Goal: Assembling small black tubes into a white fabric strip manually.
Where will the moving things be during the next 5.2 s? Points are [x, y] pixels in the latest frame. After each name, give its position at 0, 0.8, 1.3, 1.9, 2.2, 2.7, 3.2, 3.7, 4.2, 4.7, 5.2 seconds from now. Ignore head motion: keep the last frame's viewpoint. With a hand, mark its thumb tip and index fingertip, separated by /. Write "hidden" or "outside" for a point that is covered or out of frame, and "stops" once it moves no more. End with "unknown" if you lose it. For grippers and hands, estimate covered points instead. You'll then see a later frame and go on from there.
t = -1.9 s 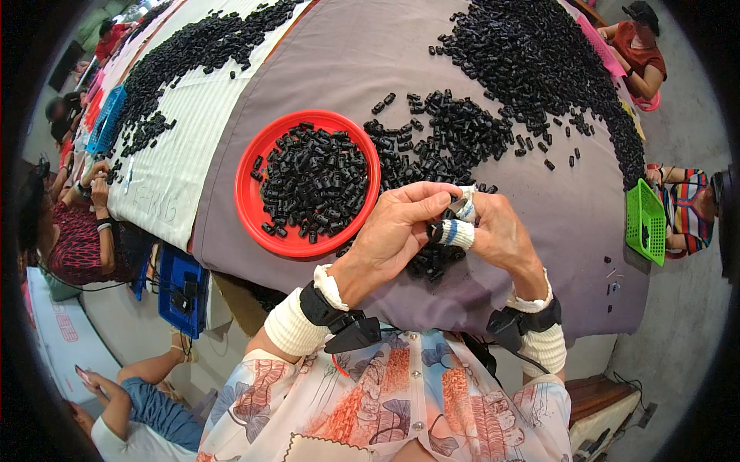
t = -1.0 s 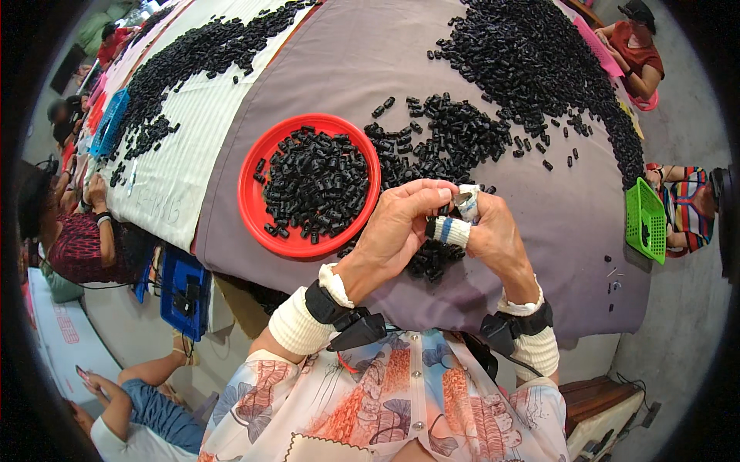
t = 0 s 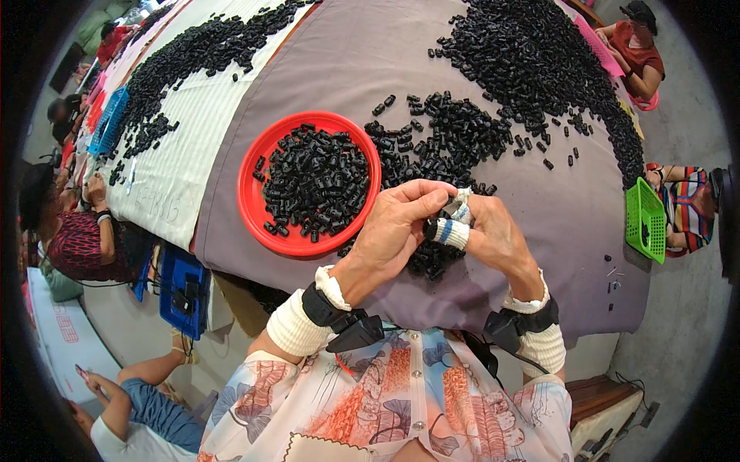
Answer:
small metal blade: [453, 206] [467, 187] [486, 189] [489, 199] [478, 201] [484, 203] [490, 211] stops
small black plastic tube: [449, 202] [402, 192] hidden hidden hidden hidden hidden hidden hidden hidden hidden
small black plastic tube: hidden hidden hidden hidden [437, 189] [452, 203] [459, 209] [462, 213] [465, 211] [467, 207] [468, 206]
left hand: [438, 190]/[451, 190] [396, 177]/[406, 171] [378, 187]/[378, 178] [438, 203]/[429, 194] [422, 182]/[436, 179] [432, 193]/[452, 184] [443, 195]/[468, 190] [444, 207]/[454, 209] [451, 207]/[455, 215] [461, 213]/[460, 214] [450, 202]/[463, 198]
right hand: [431, 229]/[447, 222] [443, 209]/[453, 211] [472, 203]/[474, 208] [473, 212]/[478, 218] [446, 216]/[458, 195] [444, 223]/[450, 187] [448, 230]/[456, 194] [450, 231]/[463, 199] [452, 230]/[463, 198] [453, 233]/[462, 204] [456, 228]/[465, 195]

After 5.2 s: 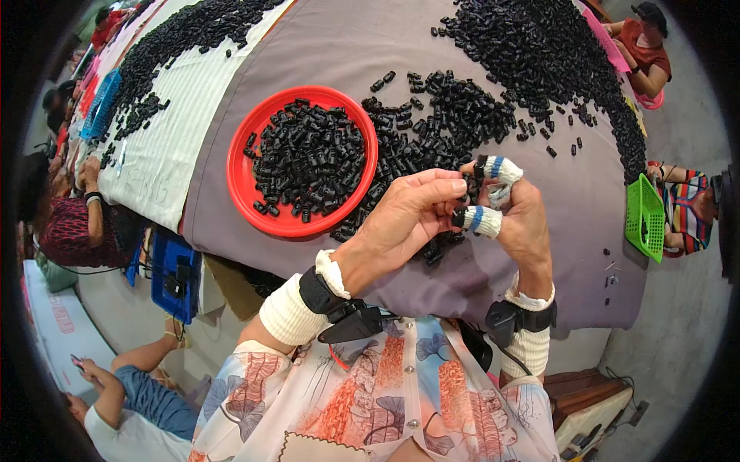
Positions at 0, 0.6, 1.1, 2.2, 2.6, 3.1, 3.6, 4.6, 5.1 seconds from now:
small metal blade: [496, 194] [479, 183] [475, 180] [478, 184] [474, 185] [470, 190] [475, 185] [482, 182] [481, 180]
right hand: [459, 211]/[469, 177] [449, 213]/[466, 199] [447, 209]/[467, 203] [448, 216]/[468, 205] [443, 217]/[460, 202] [441, 216]/[456, 207] [444, 217]/[461, 203] [447, 209]/[463, 202] [447, 208]/[463, 201]

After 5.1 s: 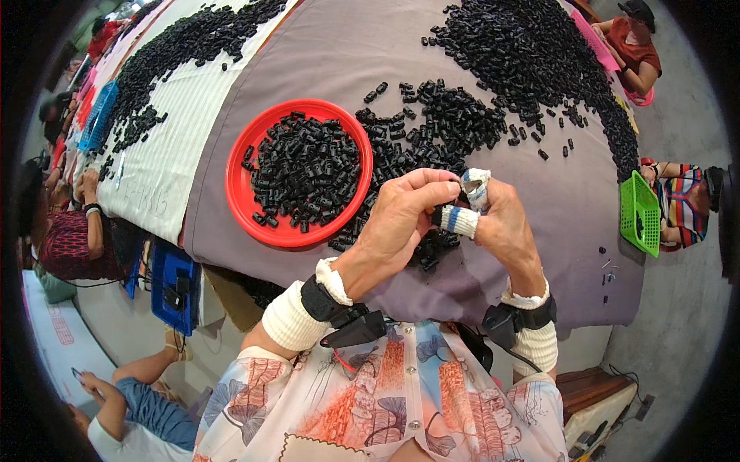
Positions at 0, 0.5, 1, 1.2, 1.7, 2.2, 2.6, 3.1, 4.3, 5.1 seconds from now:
small metal blade: [472, 186] [465, 189] [461, 189] [459, 191] [462, 198] [459, 193] [455, 195] [464, 189] [458, 187] [456, 191]
left hand: [448, 188]/[456, 178] [439, 182]/[451, 179] stops

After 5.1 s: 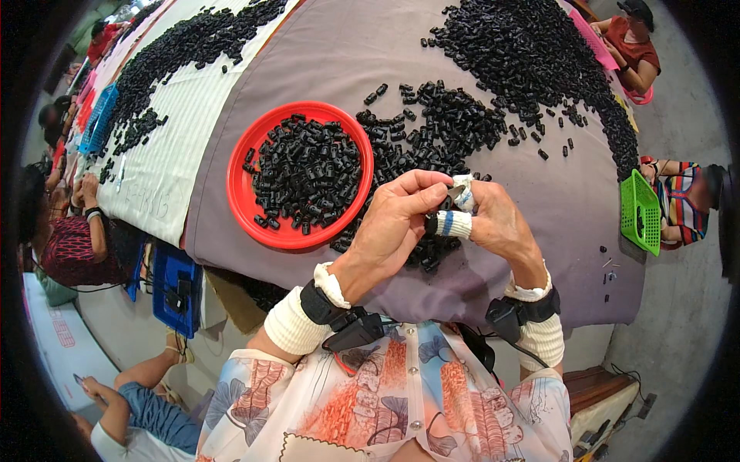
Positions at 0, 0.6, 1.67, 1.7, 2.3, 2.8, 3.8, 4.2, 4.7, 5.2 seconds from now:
small metal blade: [457, 192] [451, 205] [447, 187] [447, 186] [442, 190] [432, 213] [484, 197] [477, 200] [476, 189] [484, 184]
small black plastic tube: [446, 199] [449, 199] [427, 191] [426, 190] [431, 198] [402, 178] hidden hidden hidden hidden
small black plastic tube: hidden hidden hidden hidden hidden hidden hidden hidden [453, 193] [459, 175]
left hand: [437, 184]/[448, 180] [441, 189]/[449, 187] [418, 177]/[432, 174] [416, 177]/[430, 174] [421, 186]/[431, 180] [387, 165]/[396, 159] [411, 247]/[414, 237] [412, 233]/[414, 224] [442, 194]/[448, 183] [446, 168]/[452, 153]
right hand: [433, 219]/[451, 211] [434, 227]/[448, 219] [422, 213]/[434, 207] [421, 213]/[433, 207] [423, 220]/[441, 209] [420, 230]/[430, 221] [468, 215]/[474, 222] [460, 214]/[468, 222] [452, 208]/[457, 196] [453, 199]/[453, 182]

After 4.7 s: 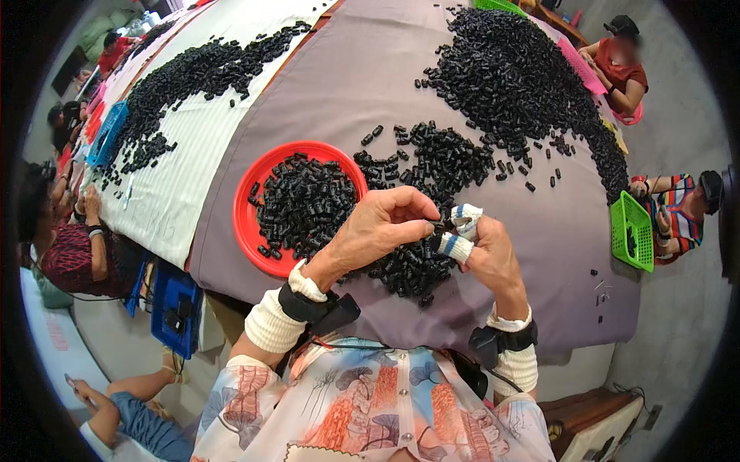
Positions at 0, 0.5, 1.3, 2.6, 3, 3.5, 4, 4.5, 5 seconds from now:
small metal blade: [460, 222] [466, 217] [454, 217] [454, 213] [455, 210] [454, 210] [449, 211] [442, 215] [439, 217]
small black plastic tube: [438, 226] [443, 210] [427, 209] [438, 219] [431, 216] [431, 217] [431, 219] stops
left hand: [429, 227]/[434, 218] [431, 204]/[437, 191] [414, 200]/[428, 191] [432, 221]/[443, 205] [421, 212]/[436, 198] [419, 208]/[436, 199] [418, 212]/[434, 202] stops
right hand: [439, 240]/[444, 229] [438, 231]/[439, 216] [426, 244]/[437, 231] [429, 241]/[440, 229] [429, 236]/[440, 223] [428, 235]/[438, 221] [425, 237]/[439, 230] [422, 241]/[443, 236] [421, 242]/[442, 237]

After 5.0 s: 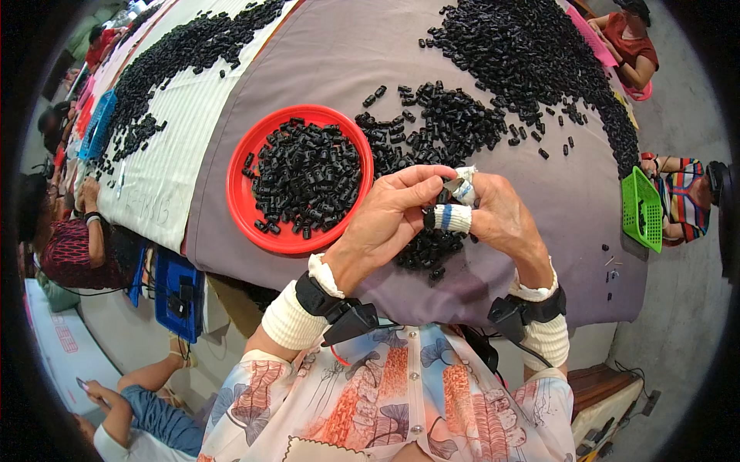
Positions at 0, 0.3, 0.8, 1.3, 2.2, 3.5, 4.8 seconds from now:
small metal blade: [453, 185] [452, 188] [460, 187] [457, 188] [463, 182] [456, 190] [457, 199]
small black plastic tube: [445, 193] [445, 196] [446, 193] [447, 191] [449, 188] [447, 197] [421, 190]

